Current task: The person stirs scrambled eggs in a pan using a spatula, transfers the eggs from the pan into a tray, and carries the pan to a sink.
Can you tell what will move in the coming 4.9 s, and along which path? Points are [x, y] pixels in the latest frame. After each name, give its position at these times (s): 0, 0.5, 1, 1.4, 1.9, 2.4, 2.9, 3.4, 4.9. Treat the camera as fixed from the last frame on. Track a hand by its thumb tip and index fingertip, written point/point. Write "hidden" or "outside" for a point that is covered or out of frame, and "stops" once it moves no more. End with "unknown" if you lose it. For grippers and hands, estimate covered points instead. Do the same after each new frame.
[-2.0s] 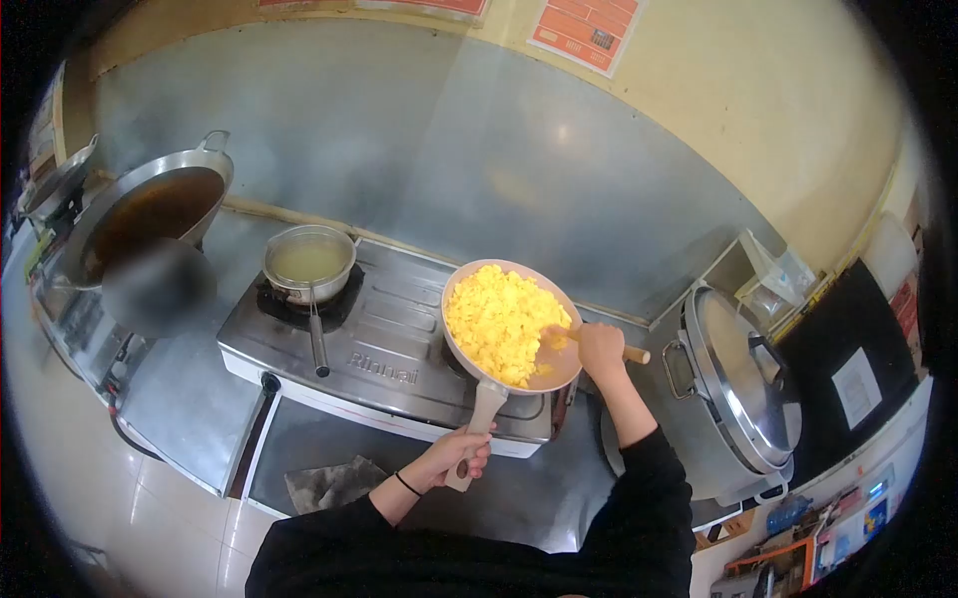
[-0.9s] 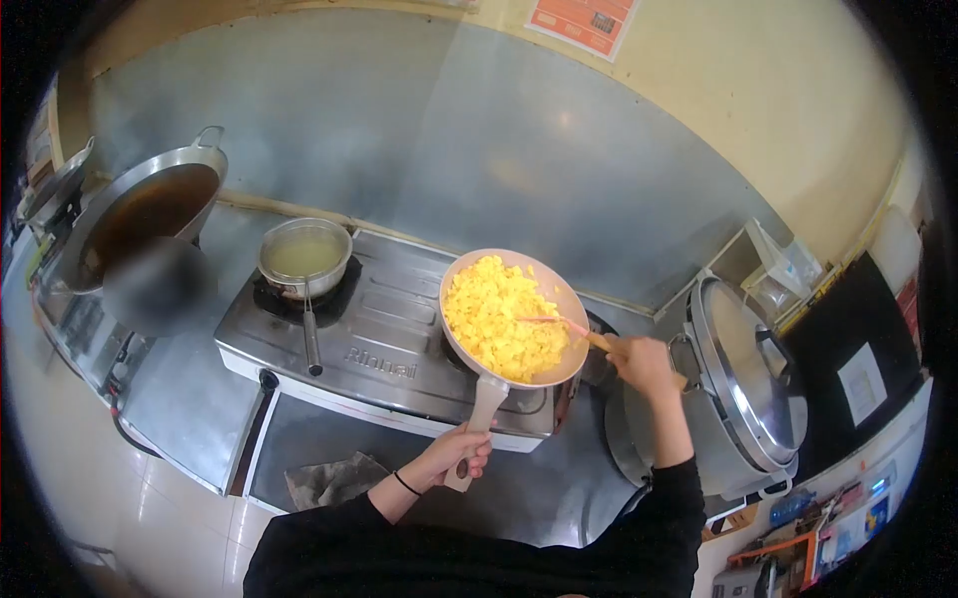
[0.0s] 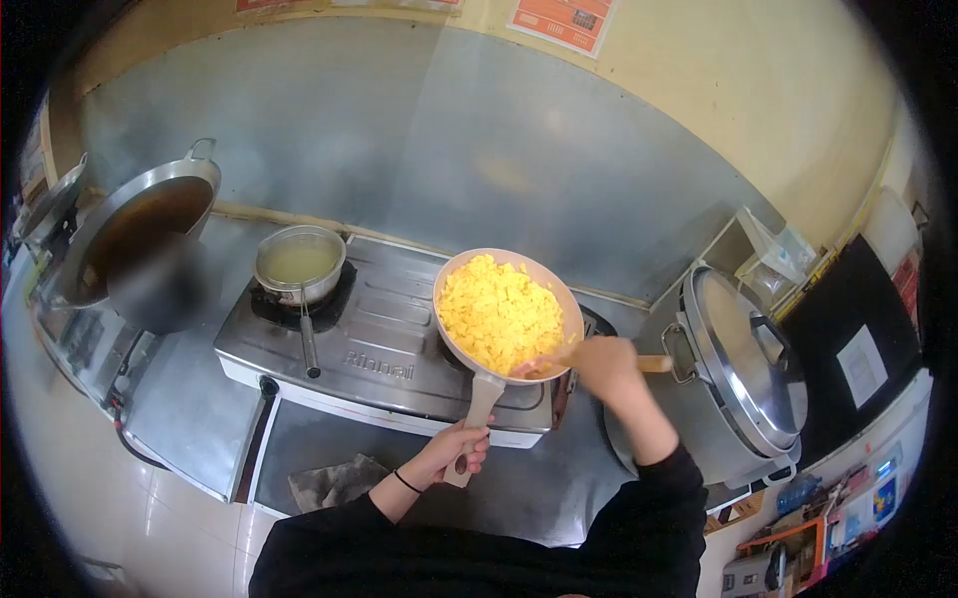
pink spatula with wooden handle: [576, 359] [589, 342] [541, 325] [610, 322] [575, 335] [563, 354] [553, 331] [518, 337] [542, 353]
right hand: [586, 360]/[591, 361] [596, 344]/[600, 344] [530, 323]/[533, 323] [605, 320]/[612, 322] [554, 327]/[565, 333] [581, 374]/[579, 351] [555, 336]/[554, 330] [517, 341]/[522, 338] [533, 348]/[537, 342]

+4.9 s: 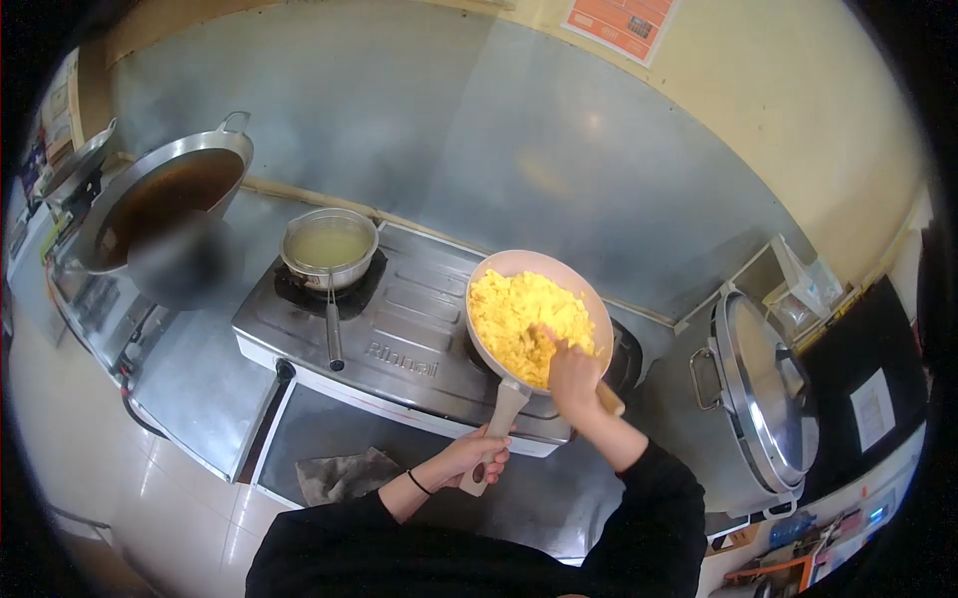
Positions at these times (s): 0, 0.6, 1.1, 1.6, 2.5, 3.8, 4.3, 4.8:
pink spatula with wooden handle: [572, 365] [538, 346] [617, 332] [588, 317] [588, 388] [600, 273] [568, 307] [581, 368]
right hand: [564, 359]/[568, 353] [536, 349]/[541, 339] [610, 329]/[629, 330] [562, 312]/[572, 311] [583, 384]/[575, 379] [593, 274]/[601, 275] [577, 315]/[554, 300] [575, 367]/[561, 347]

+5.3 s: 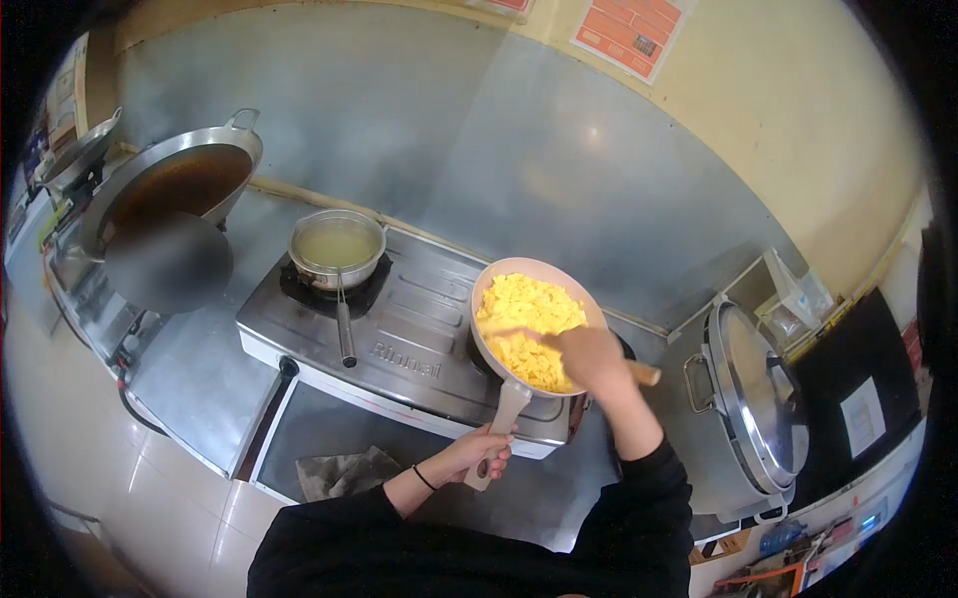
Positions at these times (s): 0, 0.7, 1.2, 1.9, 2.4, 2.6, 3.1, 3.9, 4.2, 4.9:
pink spatula with wooden handle: [566, 345] [589, 378] [637, 367] [619, 367] [637, 323] [619, 335] [599, 337] [579, 359] [601, 343] [613, 332]
right hand: [567, 346]/[554, 343] [581, 373]/[584, 380] [639, 363]/[639, 363] [613, 364]/[616, 362] [639, 322]/[640, 323] [609, 331]/[618, 334] [582, 328]/[586, 326] [558, 345]/[567, 357] [598, 342]/[598, 346] [615, 329]/[622, 333]

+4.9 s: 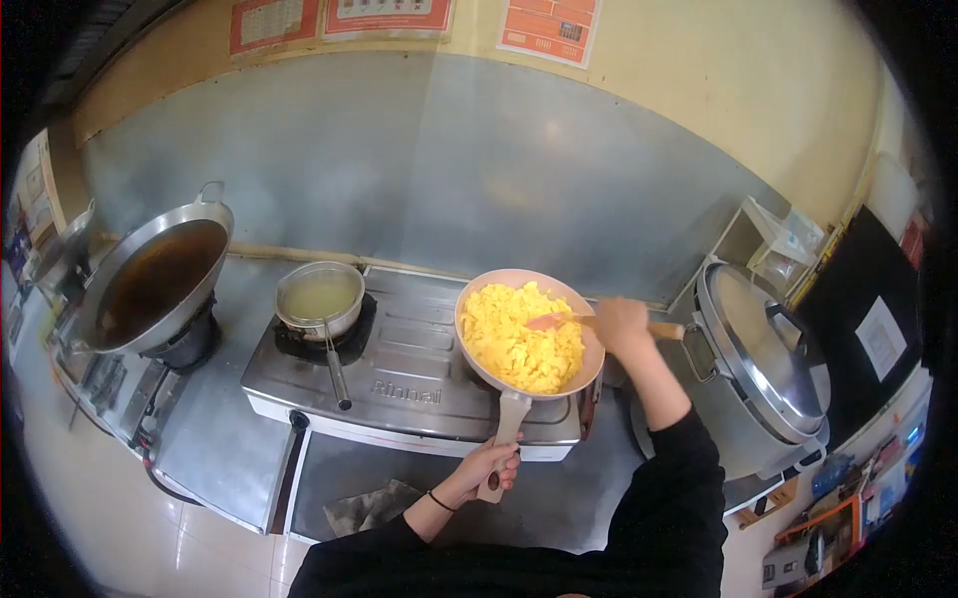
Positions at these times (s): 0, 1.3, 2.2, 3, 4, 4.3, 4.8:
pink spatula with wooden handle: [596, 323] [601, 382] [568, 353] [569, 325] [564, 367] [583, 343] [566, 328]
right hand: [597, 320]/[605, 321] [611, 391]/[596, 372] [561, 354]/[564, 357] [541, 326]/[554, 323] [551, 360]/[553, 364] [598, 342]/[592, 341] [556, 323]/[564, 328]

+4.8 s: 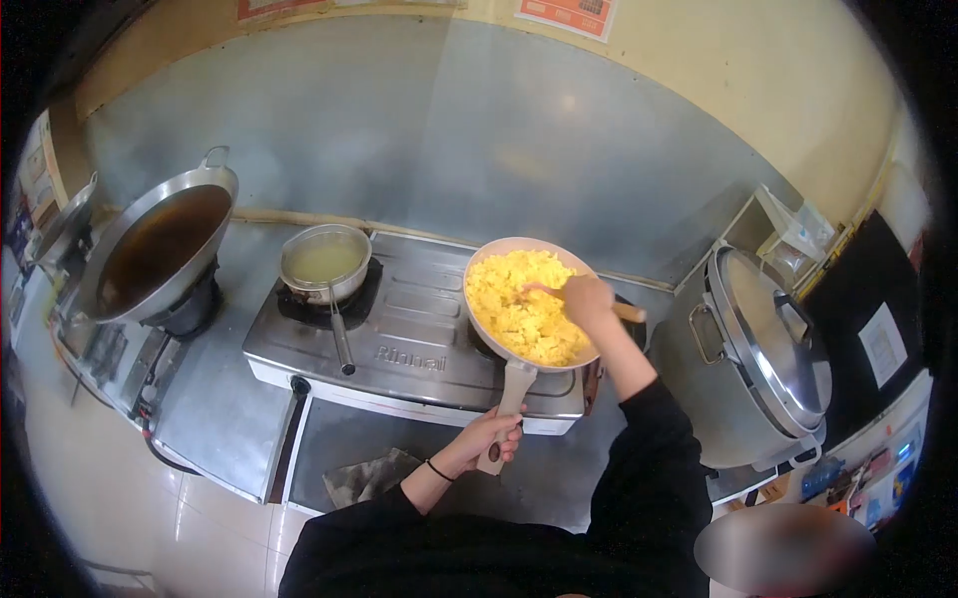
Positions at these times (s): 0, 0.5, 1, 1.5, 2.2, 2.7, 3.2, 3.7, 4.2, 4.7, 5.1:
pink spatula with wooden handle: [576, 299] [594, 275] [579, 304] [563, 304] [573, 293] [595, 331] [637, 335] [633, 301] [611, 303] [610, 322] [595, 345]
right hand: [566, 294]/[574, 299] [585, 271]/[590, 270] [588, 309]/[565, 298] [560, 298]/[563, 303] [572, 294]/[573, 299] [586, 333]/[585, 337] [625, 335]/[626, 338] [626, 292]/[628, 294] [589, 295]/[601, 296] [617, 337]/[614, 318] [582, 341]/[584, 341]

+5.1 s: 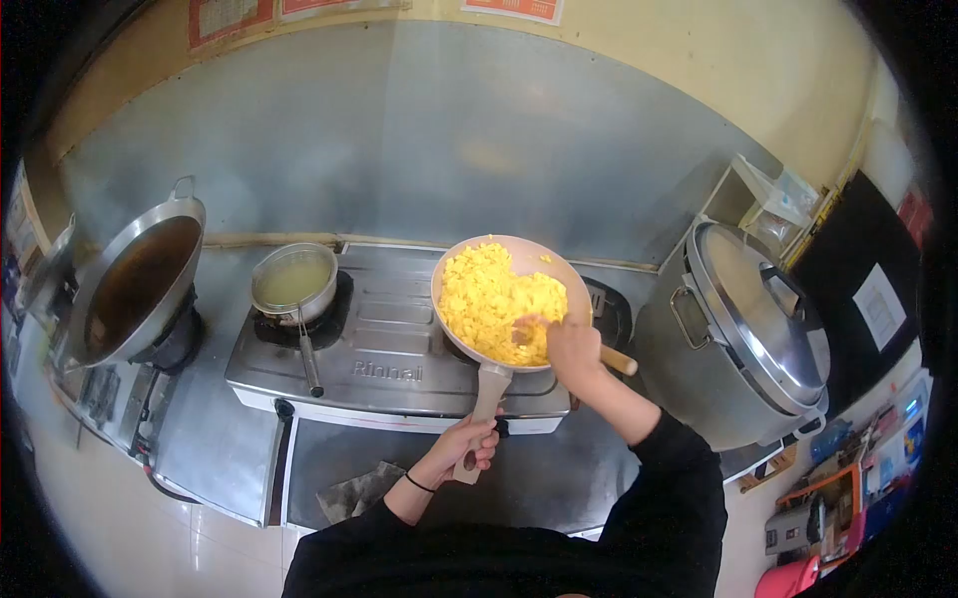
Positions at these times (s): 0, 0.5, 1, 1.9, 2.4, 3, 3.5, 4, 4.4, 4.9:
pink spatula with wooden handle: [570, 341] [546, 351] [604, 290] [599, 331] [585, 309] [598, 299] [589, 293] [558, 310] [576, 371] [581, 311]
right hand: [556, 338]/[559, 338] [532, 356]/[530, 352] [595, 282]/[609, 286] [612, 348]/[590, 323] [580, 306]/[586, 310] [590, 295]/[593, 296] [565, 290]/[573, 290] [564, 325]/[560, 304] [583, 376]/[580, 371] [589, 311]/[584, 307]

